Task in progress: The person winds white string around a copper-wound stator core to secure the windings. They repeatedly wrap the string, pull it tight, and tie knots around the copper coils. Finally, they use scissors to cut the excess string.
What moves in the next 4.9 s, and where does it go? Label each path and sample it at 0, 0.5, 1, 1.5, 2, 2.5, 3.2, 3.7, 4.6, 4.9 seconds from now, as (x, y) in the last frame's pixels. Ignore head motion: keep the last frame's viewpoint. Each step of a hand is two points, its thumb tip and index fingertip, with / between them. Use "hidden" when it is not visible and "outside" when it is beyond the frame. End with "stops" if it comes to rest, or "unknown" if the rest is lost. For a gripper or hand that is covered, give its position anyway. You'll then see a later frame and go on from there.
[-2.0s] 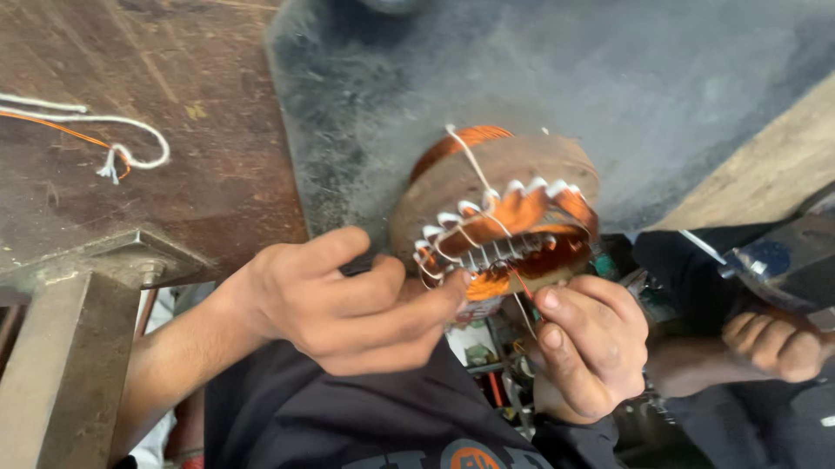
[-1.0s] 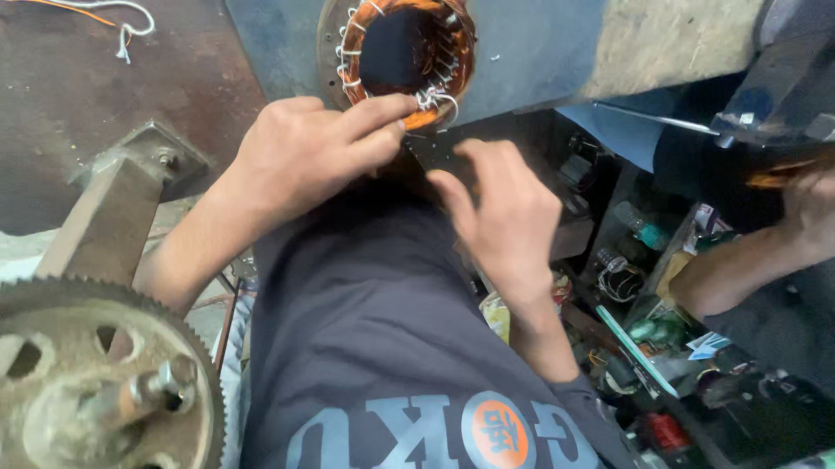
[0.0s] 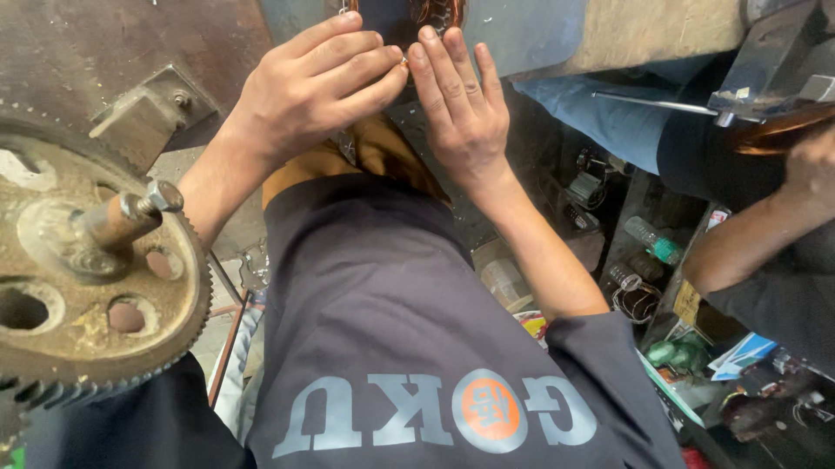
copper-wound stator core: (402, 16) (408, 42) (407, 34) (406, 15) outside (409, 20) (404, 11) (400, 3) outside (392, 5)
white lacing string: (404, 60) (415, 78) (412, 78) (424, 95) (440, 76) (422, 80) (426, 65) (473, 135) (544, 184) (447, 78)
left hand: (369, 78)/(391, 69) (366, 85)/(397, 63) (368, 66)/(391, 48) (370, 60)/(390, 50) (367, 77)/(397, 67) (392, 72)/(398, 46) (389, 71)/(404, 60) (399, 68)/(395, 70) (373, 75)/(385, 72) (379, 102)/(390, 82)
right hand: (434, 77)/(419, 42) (412, 104)/(421, 115) (407, 102)/(420, 104) (479, 141)/(442, 143) (418, 77)/(421, 48) (450, 80)/(439, 82) (411, 54)/(411, 51) (527, 193)/(518, 193) (692, 227)/(699, 225) (476, 80)/(466, 51)

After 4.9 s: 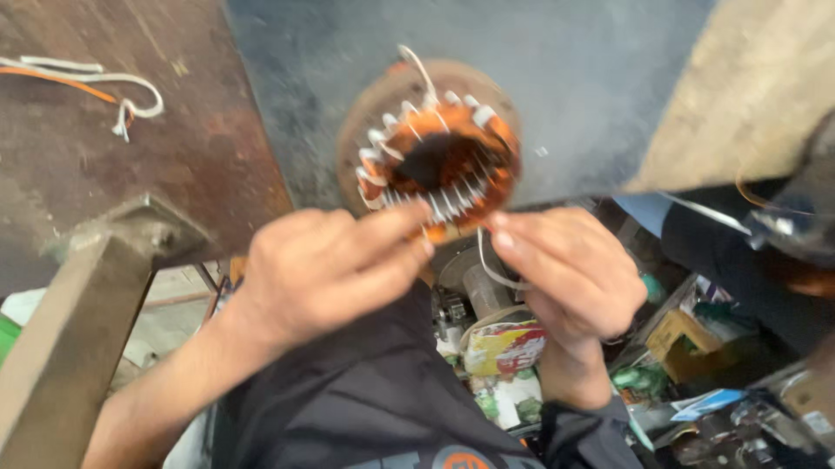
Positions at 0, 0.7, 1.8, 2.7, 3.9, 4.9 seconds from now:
copper-wound stator core: (431, 150) (435, 153) (425, 156) (436, 189) (450, 162) (456, 174)
white lacing string: (488, 266) (475, 281) (474, 201) (426, 228) (470, 182) (473, 232)
left hand: (400, 257)/(417, 245) (411, 252)/(398, 259) (399, 230)/(402, 226) (407, 240)/(415, 240) (436, 230)/(444, 218) (429, 217)/(450, 216)
right hand: (518, 259)/(514, 234) (492, 263)/(462, 235) (461, 241)/(478, 240) (445, 221)/(476, 198) (457, 196)/(454, 186) (475, 227)/(476, 201)

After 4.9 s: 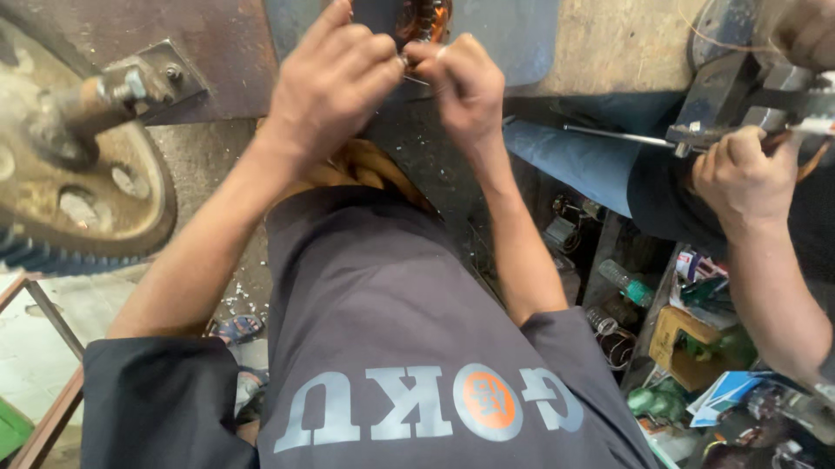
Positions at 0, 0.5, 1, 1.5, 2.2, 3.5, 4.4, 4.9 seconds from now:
copper-wound stator core: (398, 21) (381, 25) (382, 20) (372, 19) (373, 25) (382, 36) (378, 29) (385, 50)
white lacing string: (417, 76) (407, 98) (409, 84) (461, 167) (480, 202) (401, 67) (418, 107) (399, 98)
left hand: (384, 73)/(398, 61) (381, 82)/(390, 71) (374, 80)/(384, 75) (350, 81)/(358, 74) (352, 84)/(375, 75) (365, 115)/(367, 108) (355, 93)/(366, 75) (355, 91)/(368, 80)
right hand: (413, 47)/(410, 21) (510, 39)/(456, 33) outside/(465, 24) (552, 249)/(555, 238) (584, 292)/(595, 288) (419, 79)/(401, 47) (462, 253)/(455, 239) (396, 100)/(395, 112)

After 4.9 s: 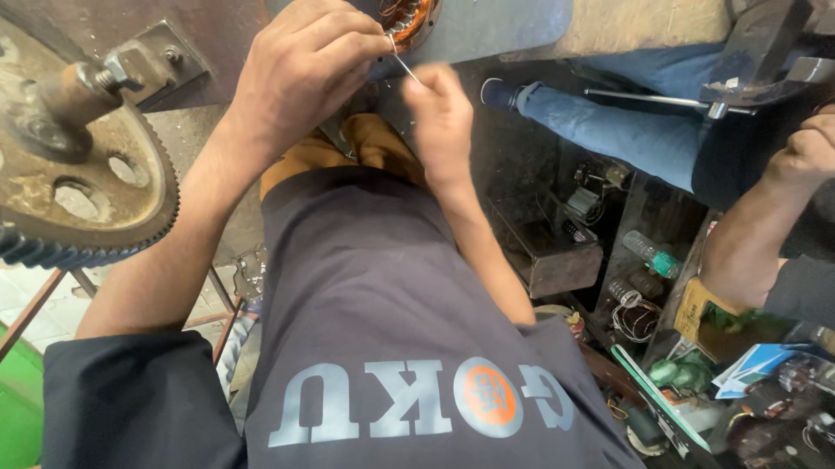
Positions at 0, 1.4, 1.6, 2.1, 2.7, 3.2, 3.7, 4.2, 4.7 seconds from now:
copper-wound stator core: (389, 16) outside outside outside (375, 5) outside (379, 5) outside outside
white lacing string: (406, 68) (400, 50) (412, 37) (478, 114) (490, 137) (461, 34) (433, 9) outside (414, 69)
left hand: (360, 63)/(372, 50) (351, 46)/(362, 36) (372, 52)/(376, 45) (360, 50)/(361, 51) (363, 57)/(362, 53) (367, 50)/(360, 31) (365, 82)/(366, 71) (370, 73)/(363, 58) (373, 62)/(353, 43)
right hand: (404, 71)/(404, 84) outside/(441, 3) outside/(477, 15) (577, 187)/(579, 182) (609, 221)/(615, 211) (473, 57)/(462, 44) (438, 51)/(432, 32) (440, 76)/(411, 4) (380, 140)/(387, 132)

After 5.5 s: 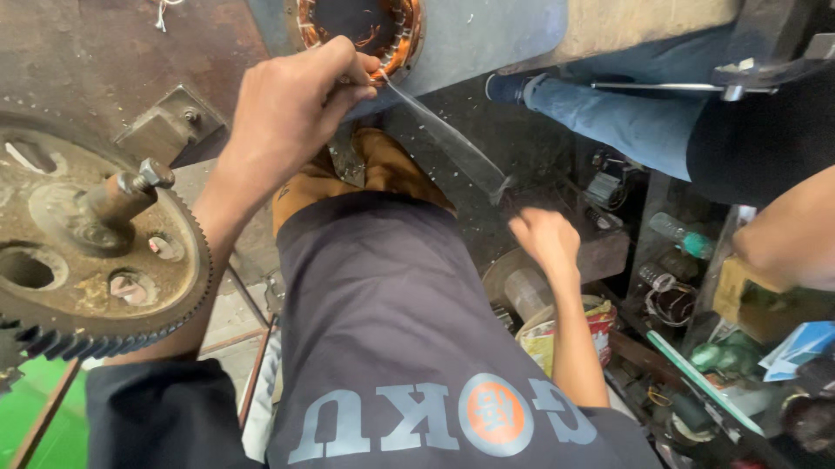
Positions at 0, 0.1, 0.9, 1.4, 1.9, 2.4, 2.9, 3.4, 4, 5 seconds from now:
white lacing string: (446, 137) (446, 149) (405, 96) (394, 65) (412, 67) (409, 84) (408, 90) (498, 151) (527, 100) (373, 76)
left hand: (366, 86)/(344, 80) (366, 83)/(344, 77) (365, 83)/(368, 79) (340, 81)/(345, 77) (352, 81)/(363, 66) (352, 97)/(358, 85) (340, 92)/(353, 78) (335, 97)/(346, 89) (351, 94)/(354, 93) (354, 122)/(360, 109)
right hand: (513, 217)/(519, 221) (529, 209)/(533, 202) (472, 111)/(451, 132) (397, 75)/(367, 45) (501, 2)/(463, 6) (408, 70)/(387, 55) (455, 95)/(445, 85) (620, 207)/(620, 197) (581, 111)/(597, 111) (403, 69)/(373, 40)

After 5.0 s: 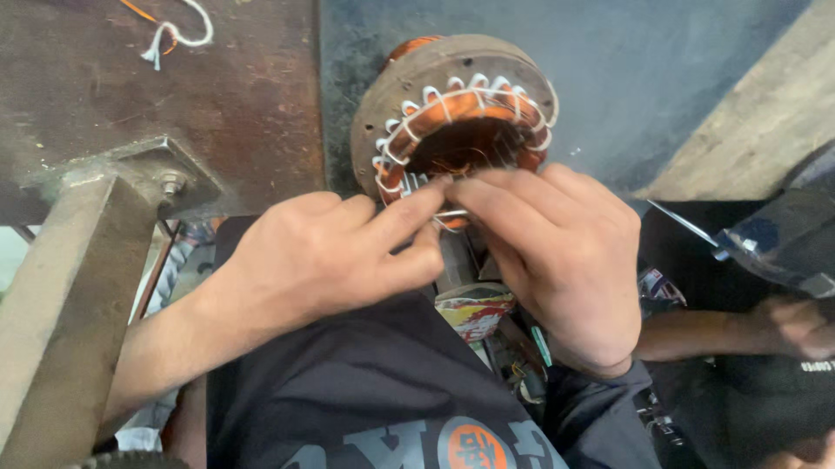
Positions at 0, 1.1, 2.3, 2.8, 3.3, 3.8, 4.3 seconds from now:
copper-wound stator core: (454, 130) (455, 152) (463, 130) (475, 123) (472, 137) (479, 143) (457, 139)
white lacing string: (451, 216) (444, 182) (505, 183) (491, 183) (449, 177) (469, 168) (526, 233)
left hand: (399, 237)/(415, 234) (395, 192)/(428, 186) (416, 189)/(447, 194) (441, 208)/(469, 200) (433, 190)/(451, 192) (435, 222)/(465, 209) (415, 195)/(421, 206)
right hand: (489, 218)/(472, 181) (417, 186)/(474, 181) (463, 172)/(473, 160) (486, 169)/(479, 161) (452, 202)/(452, 203) (473, 171)/(480, 175) (606, 329)/(588, 328)

